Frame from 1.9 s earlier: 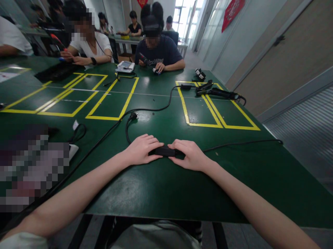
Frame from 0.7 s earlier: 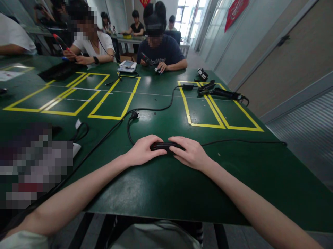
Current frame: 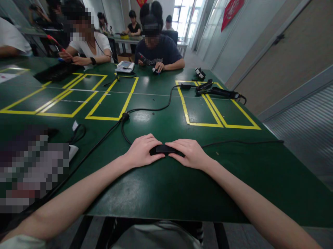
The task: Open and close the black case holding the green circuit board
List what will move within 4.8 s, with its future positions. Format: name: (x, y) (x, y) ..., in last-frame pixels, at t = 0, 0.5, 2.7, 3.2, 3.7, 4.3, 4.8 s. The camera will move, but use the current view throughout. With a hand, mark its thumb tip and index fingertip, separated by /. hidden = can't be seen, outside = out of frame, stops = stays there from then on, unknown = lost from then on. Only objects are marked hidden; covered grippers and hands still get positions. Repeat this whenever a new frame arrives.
black plastic case base: (165, 151) (229, 114) (239, 130) (236, 130) (215, 129) (166, 174) (166, 171)
black plastic case lid: (165, 147) (229, 109) (241, 124) hidden hidden (167, 150) (166, 144)
green circuit board with power cord: hidden hidden (234, 125) (250, 122) (225, 126) (166, 161) (166, 158)
left hand: (165, 156)/(162, 147) (161, 151)/(167, 136) (161, 152)/(164, 148) (160, 152)/(163, 148) (161, 152)/(164, 148) (166, 176)/(161, 158) (164, 170)/(164, 150)
right hand: (170, 154)/(165, 145) (227, 111)/(228, 113) (245, 127)/(245, 126) (242, 123)/(249, 118) (218, 128)/(221, 126) (169, 166)/(161, 157) (171, 162)/(163, 156)

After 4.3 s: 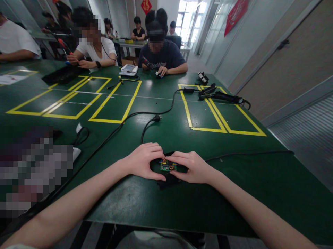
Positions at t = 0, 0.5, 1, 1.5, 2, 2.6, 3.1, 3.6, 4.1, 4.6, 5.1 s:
black plastic case base: (168, 180) (168, 177) (168, 167) (168, 156) (167, 155) (168, 155) (168, 153) (168, 153) (168, 153) (169, 150) (169, 150)
black plastic case lid: (170, 155) (168, 148) (168, 144) (168, 138) stops
green circuit board with power cord: (168, 166) (168, 163) (167, 157) (167, 147) (167, 148) (167, 148) (167, 148) (169, 151) stops
left hand: (167, 182)/(163, 163) (166, 175)/(166, 154) (164, 164)/(167, 149) (157, 148)/(162, 140) (155, 153)/(163, 137) (158, 155)/(160, 141) (153, 146)/(152, 147) (154, 149)/(152, 153) (155, 149)/(153, 150) (157, 148)/(155, 150) (159, 149)/(163, 148)
right hand: (171, 171)/(163, 161) (173, 167)/(165, 161) (171, 162)/(165, 150) (171, 151)/(168, 138) (170, 152)/(167, 141) (175, 155)/(172, 142) (183, 149)/(189, 152) (187, 150)/(194, 157) (183, 148)/(186, 154) (177, 146)/(181, 154) (177, 148)/(181, 153)

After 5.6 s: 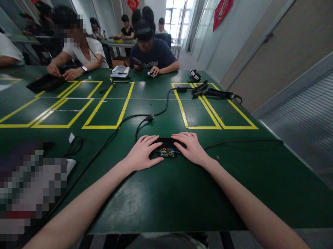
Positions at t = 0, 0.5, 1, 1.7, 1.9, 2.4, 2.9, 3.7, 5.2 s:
black plastic case lid: (166, 142) (167, 144) (166, 145) (167, 146) (166, 145) (166, 146) (166, 146) (166, 151) (167, 150)
left hand: (162, 159)/(163, 144) (160, 159)/(165, 137) (159, 159)/(165, 138) (158, 158)/(164, 139) (158, 158)/(164, 139) (158, 158)/(164, 136) (158, 158)/(164, 136) (159, 158)/(161, 151) (162, 158)/(160, 153)
right hand: (174, 143)/(170, 139) (175, 144)/(172, 141) (175, 146)/(173, 144) (175, 146)/(173, 143) (175, 147)/(173, 144) (175, 148)/(173, 145) (175, 147)/(172, 144) (172, 155)/(172, 152) (171, 161)/(172, 154)

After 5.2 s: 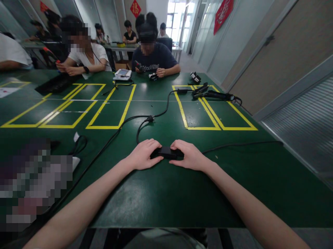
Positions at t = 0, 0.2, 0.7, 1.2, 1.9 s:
right hand: (170, 161)/(172, 153) (169, 159)/(168, 151) (169, 159)/(164, 150) stops

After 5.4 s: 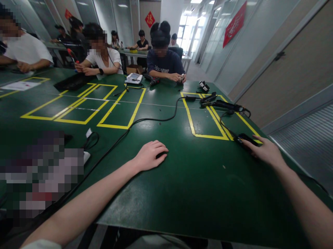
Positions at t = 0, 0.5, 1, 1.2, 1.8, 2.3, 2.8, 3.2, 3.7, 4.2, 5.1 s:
black plastic case base: (246, 144) (237, 143) (233, 145) (197, 153) (175, 169) (172, 176) (170, 175) (169, 175) (169, 173) (172, 174) (168, 166)
black plastic case lid: (247, 138) (243, 137) (219, 141) (209, 143) (179, 148) (173, 153) (172, 148) stops
green circuit board with power cord: (255, 142) (247, 141) (244, 142) (204, 148) (181, 157) (177, 164) (177, 163) (174, 162) (174, 161) (176, 163) (172, 158)
left hand: (166, 155)/(168, 154) (166, 155)/(168, 154) (166, 156)/(168, 155) (167, 154)/(169, 153) (172, 168)/(172, 155) (170, 171)/(170, 160) (170, 161)/(172, 151) (167, 157)/(170, 151) (166, 159)/(169, 151) (167, 162)/(170, 155) (164, 156)/(166, 157)
right hand: (241, 140)/(247, 139) (240, 142)/(245, 139) (235, 141)/(238, 142) (201, 151)/(200, 147) (178, 159)/(178, 154) (176, 166)/(172, 159) (172, 170)/(170, 158) (171, 165)/(168, 157) (171, 164)/(168, 156) (176, 165)/(171, 158) (177, 164)/(169, 155)

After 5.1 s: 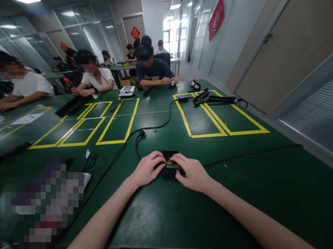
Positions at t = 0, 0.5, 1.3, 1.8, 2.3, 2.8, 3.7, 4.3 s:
black plastic case lid: (170, 154) (170, 154) (171, 153) (171, 153) (170, 153) (170, 152) (171, 158) (173, 164)
green circuit board with power cord: (172, 165) (173, 163) (173, 170) (172, 168) (172, 169) (173, 168) (173, 170) (174, 173)
left hand: (164, 164)/(166, 165) (163, 162)/(165, 162) (171, 181)/(167, 166) (168, 176)/(165, 165) (162, 161)/(165, 163) (163, 159)/(164, 161) (167, 160)/(164, 165) (174, 183)/(173, 160)
right hand: (178, 171)/(169, 162) (180, 161)/(174, 153) (181, 167)/(185, 174) (181, 165)/(184, 172) (180, 158)/(177, 158) (179, 158)/(171, 154) (180, 160)/(170, 150) (180, 168)/(171, 166)

